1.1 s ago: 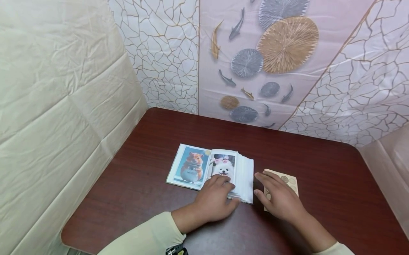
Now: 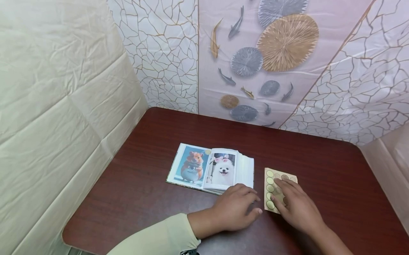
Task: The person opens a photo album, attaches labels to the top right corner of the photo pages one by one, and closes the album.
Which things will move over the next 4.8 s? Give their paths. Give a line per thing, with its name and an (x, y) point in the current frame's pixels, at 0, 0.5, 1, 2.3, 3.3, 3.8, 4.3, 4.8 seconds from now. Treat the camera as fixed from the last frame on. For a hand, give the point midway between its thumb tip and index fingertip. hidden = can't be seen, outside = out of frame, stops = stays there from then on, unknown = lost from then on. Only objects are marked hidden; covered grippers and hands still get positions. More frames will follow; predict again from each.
sheet of round gold stickers: (281, 191) (281, 191) (281, 191) (279, 195) (278, 194) (277, 196) stops
left hand: (262, 204) (267, 206) (269, 204) (272, 188) (277, 190) (275, 190) (276, 191) (275, 193)
right hand: (275, 187) (280, 191) (283, 193) (283, 196) (279, 197) (283, 196) (281, 198) (283, 196)

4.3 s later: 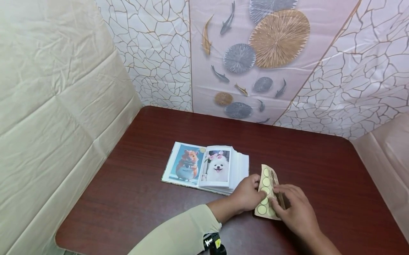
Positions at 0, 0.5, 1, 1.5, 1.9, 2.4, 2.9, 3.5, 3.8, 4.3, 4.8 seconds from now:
sheet of round gold stickers: (270, 193) (270, 195) (269, 196) (270, 196) (270, 198) (270, 197) (269, 196) (270, 195) (275, 194) (277, 194) (278, 195)
round gold sticker: hidden hidden hidden hidden hidden hidden hidden (276, 193) (280, 193) (284, 189) (288, 181)
right hand: (275, 194) (277, 192) (277, 194) (279, 195) (280, 197) (281, 198) (281, 198) (281, 197) (285, 196) (290, 191) (292, 183)

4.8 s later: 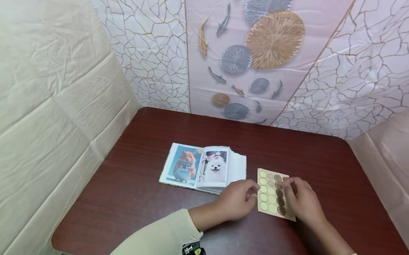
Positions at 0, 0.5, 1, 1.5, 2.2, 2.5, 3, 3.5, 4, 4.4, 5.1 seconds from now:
round gold sticker: (285, 181) (285, 177) (283, 175) (275, 176) (263, 171) (257, 169) (252, 165) (249, 163) (247, 161) (244, 160) (241, 158)
left hand: (260, 191) (243, 182) (230, 182) (232, 189) unknown
right hand: (288, 183) (287, 180) (287, 179) (281, 176) (269, 172) (264, 168) (259, 164) (255, 162) (252, 160) (250, 159) (248, 157)

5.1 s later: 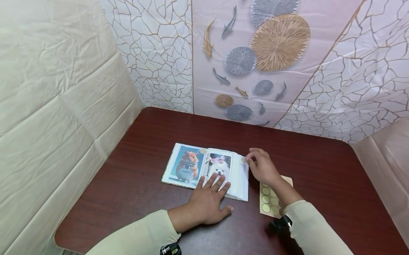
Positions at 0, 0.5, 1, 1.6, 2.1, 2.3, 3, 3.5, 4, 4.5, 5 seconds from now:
round gold sticker: (244, 159) (243, 159) (241, 157) (238, 156) (237, 155) (236, 155) (234, 154) (232, 154) stops
right hand: (250, 159) (249, 158) (248, 157) (244, 155) (243, 154) (243, 154) (241, 153) (239, 153) stops

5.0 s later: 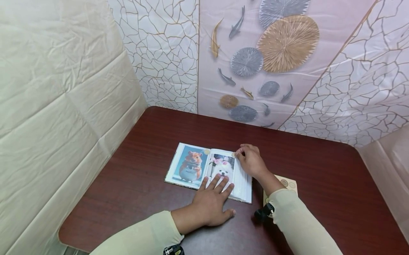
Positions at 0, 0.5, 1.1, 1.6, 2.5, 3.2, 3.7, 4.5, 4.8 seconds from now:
right hand: (240, 154) (239, 155) (238, 153) (238, 156) (240, 167) (244, 176) (249, 182) (252, 197) (250, 202)

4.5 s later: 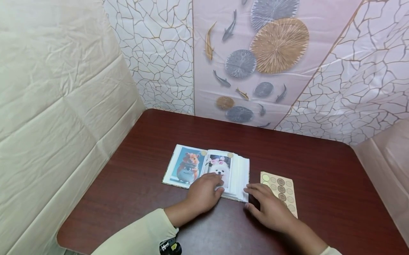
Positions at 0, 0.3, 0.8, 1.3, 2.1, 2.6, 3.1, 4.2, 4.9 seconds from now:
round gold sticker: (230, 154) (230, 154) (230, 154) (230, 154) (230, 154) (230, 154) (230, 154) (222, 142) hidden
left hand: (227, 185) (224, 181) (210, 169) (207, 169) (218, 182) (220, 184) (220, 183) (213, 177) (201, 169)
right hand: (248, 196) (246, 201) (245, 205) (244, 207) (242, 204) (239, 199) (234, 198) unknown

